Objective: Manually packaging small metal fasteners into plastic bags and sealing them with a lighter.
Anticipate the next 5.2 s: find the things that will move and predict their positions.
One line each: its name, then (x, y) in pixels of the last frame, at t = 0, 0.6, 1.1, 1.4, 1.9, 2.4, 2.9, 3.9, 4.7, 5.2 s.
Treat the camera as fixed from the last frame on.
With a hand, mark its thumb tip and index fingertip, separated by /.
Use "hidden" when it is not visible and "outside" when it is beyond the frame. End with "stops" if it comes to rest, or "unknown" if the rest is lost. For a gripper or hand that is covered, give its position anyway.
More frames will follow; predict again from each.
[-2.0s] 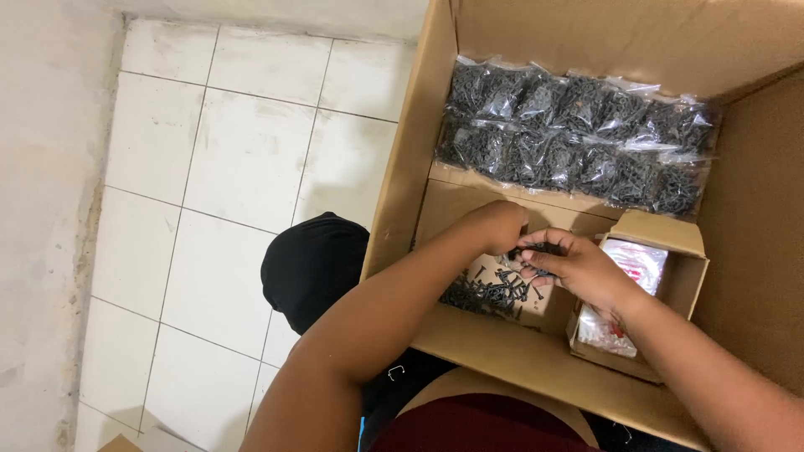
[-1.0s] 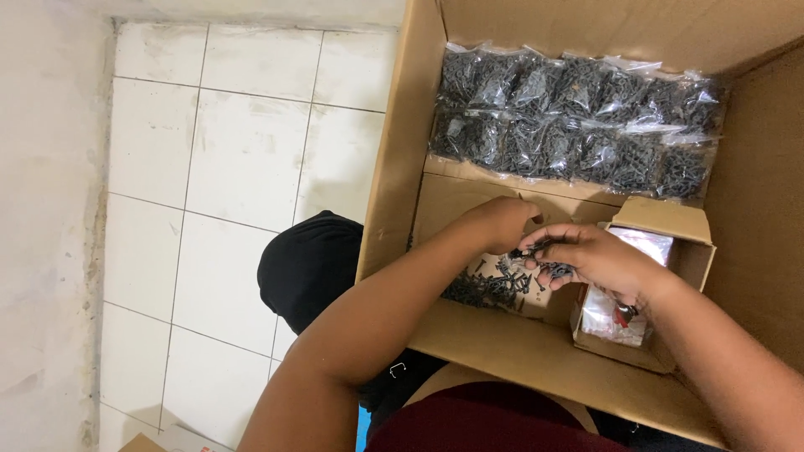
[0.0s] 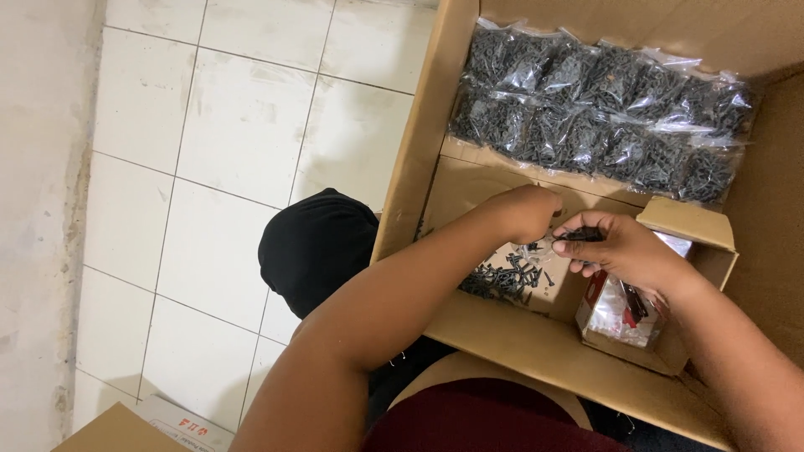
handful of dark screws: (579, 239) (572, 244) (575, 240) (573, 247) (577, 232) (573, 248) (584, 254) (580, 266) (579, 242) (578, 243)
right hand: (560, 251)/(555, 241) (561, 258)/(548, 240) (565, 253)/(550, 236) (565, 254)/(551, 237) (570, 252)/(554, 224) (585, 230)/(555, 226) (582, 236)/(558, 241) (570, 250)/(550, 248) (572, 256)/(554, 244) (564, 258)/(552, 246)

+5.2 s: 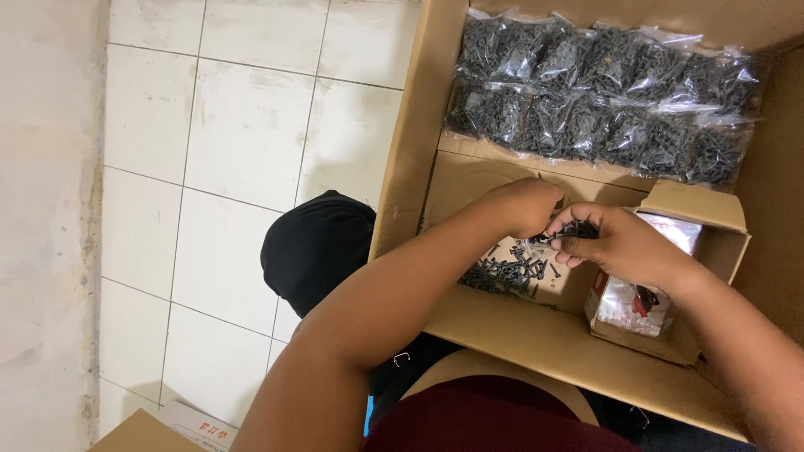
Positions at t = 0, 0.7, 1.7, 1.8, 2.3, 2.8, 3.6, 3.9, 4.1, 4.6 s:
handful of dark screws: (578, 231) (579, 235) (570, 239) (577, 236) (578, 232) (581, 254) (580, 257) (584, 260) (584, 259) (577, 255)
left hand: (539, 218)/(542, 223) (534, 218)/(543, 220) (535, 220)/(548, 219) (537, 218)/(544, 218) (536, 217)/(544, 221) (535, 216)/(559, 202) (535, 225)/(554, 211) (532, 227)/(555, 208) (529, 218)/(555, 209) (543, 218)/(554, 220)

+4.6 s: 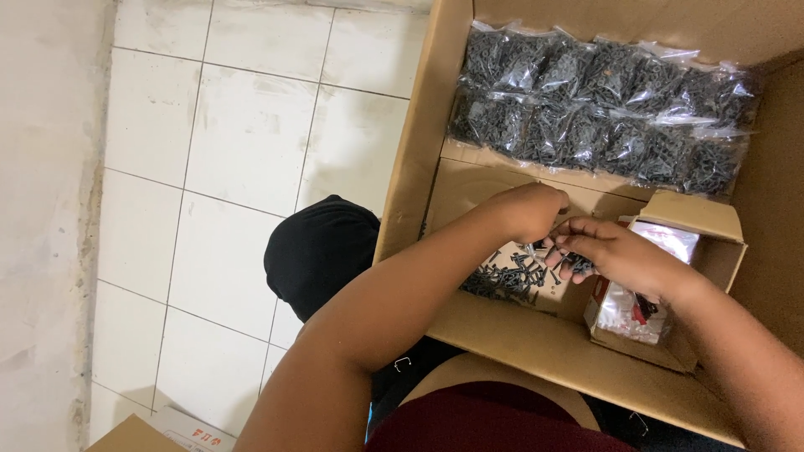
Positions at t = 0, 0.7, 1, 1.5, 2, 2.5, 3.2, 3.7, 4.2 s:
handful of dark screws: (577, 261) (581, 237) (581, 240) (579, 239) (577, 254) (577, 252) (578, 254) (577, 247) (578, 244)
left hand: (543, 224)/(553, 227) (545, 228)/(559, 230) (541, 225)/(560, 229) (544, 228)/(556, 233) (546, 225)/(554, 225) (530, 225)/(560, 208) (538, 220)/(559, 214) stops
right hand: (567, 240)/(549, 248) (563, 249)/(552, 243) (561, 252)/(557, 245) (563, 250)/(553, 248) (568, 242)/(550, 236) (576, 246)/(553, 241) (570, 253)/(557, 244) (562, 252)/(552, 245) (559, 257)/(556, 239)

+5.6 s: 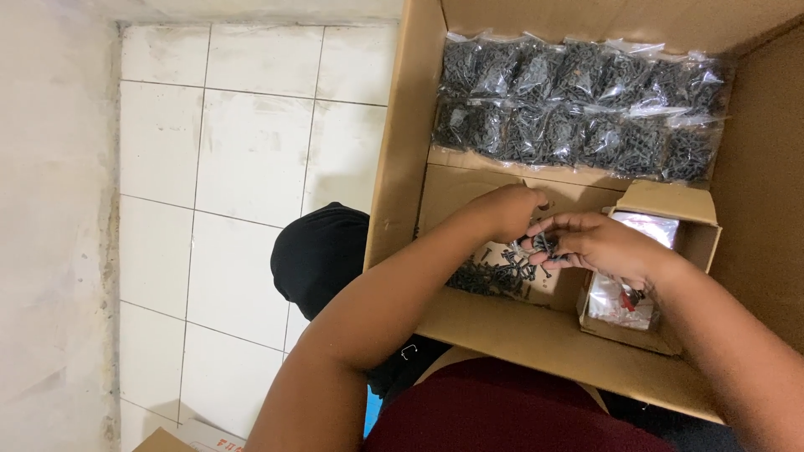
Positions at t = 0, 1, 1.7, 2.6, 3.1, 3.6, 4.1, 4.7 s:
handful of dark screws: (546, 246) (557, 234) (550, 235) (562, 227) (565, 227) (558, 249) stops
left hand: (522, 220)/(538, 210) (522, 220)/(539, 213) (526, 216)/(527, 227) (525, 220)/(532, 217) (521, 220)/(536, 214) stops
right hand: (556, 242)/(537, 231) (552, 248)/(540, 232) (545, 253)/(537, 234) (543, 243)/(544, 234) (545, 241)/(547, 234) (548, 238)/(533, 228) (550, 242)/(531, 227) (538, 234)/(531, 231)

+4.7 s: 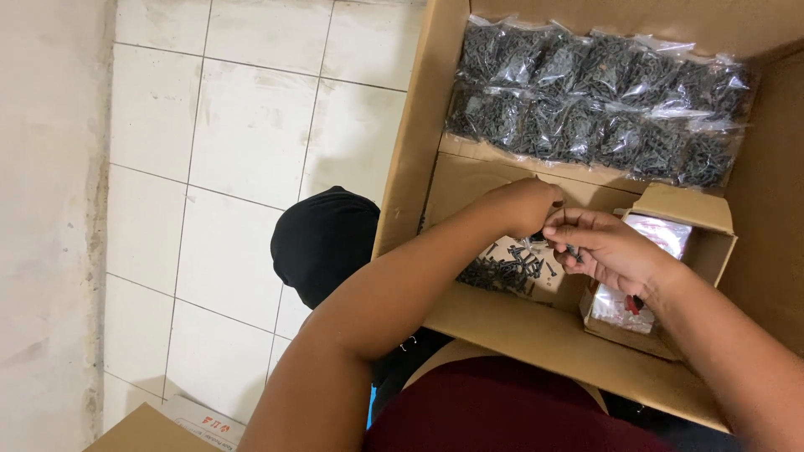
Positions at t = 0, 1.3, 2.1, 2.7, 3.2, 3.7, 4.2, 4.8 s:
left hand: (540, 220)/(555, 211) (525, 218)/(548, 213) (526, 217)/(551, 204) (528, 216)/(550, 208) (532, 222)/(554, 202) (523, 217)/(553, 199) (524, 218)/(553, 202) (537, 217)/(545, 215)
right hand: (554, 234)/(546, 229) (585, 225)/(563, 214) (577, 246)/(553, 228) (561, 240)/(547, 237) (564, 239)/(542, 235) (560, 244)/(553, 243) (564, 235)/(549, 232) (553, 239)/(543, 233)

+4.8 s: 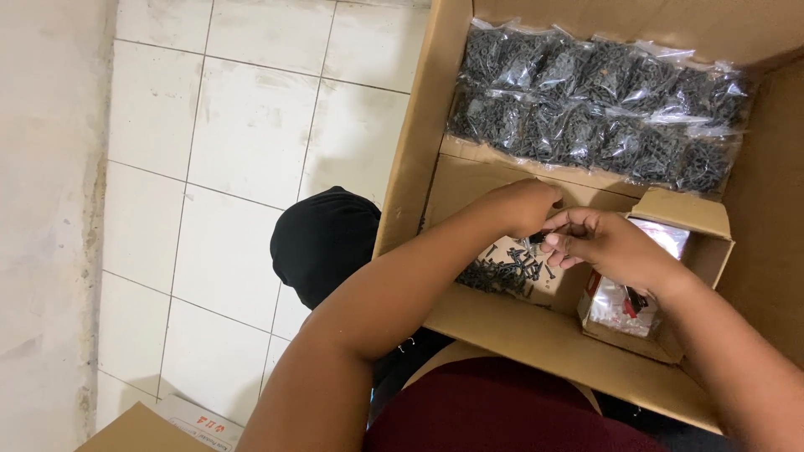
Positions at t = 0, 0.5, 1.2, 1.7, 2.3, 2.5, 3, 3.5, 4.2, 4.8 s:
left hand: (537, 219)/(546, 217) (535, 217)/(547, 211) (534, 216)/(541, 220) (533, 215)/(539, 218) (547, 218)/(541, 215) (548, 219)/(541, 216) (537, 222)/(535, 214) (526, 212)/(522, 213) (524, 212)/(523, 200) (527, 213)/(525, 206)
right hand: (554, 241)/(543, 235) (564, 241)/(554, 233) (569, 240)/(551, 220) (567, 239)/(554, 222) (565, 232)/(557, 208) (567, 234)/(562, 210) (557, 240)/(556, 207) (573, 207)/(566, 190) (560, 219)/(561, 211) (562, 225)/(556, 228)

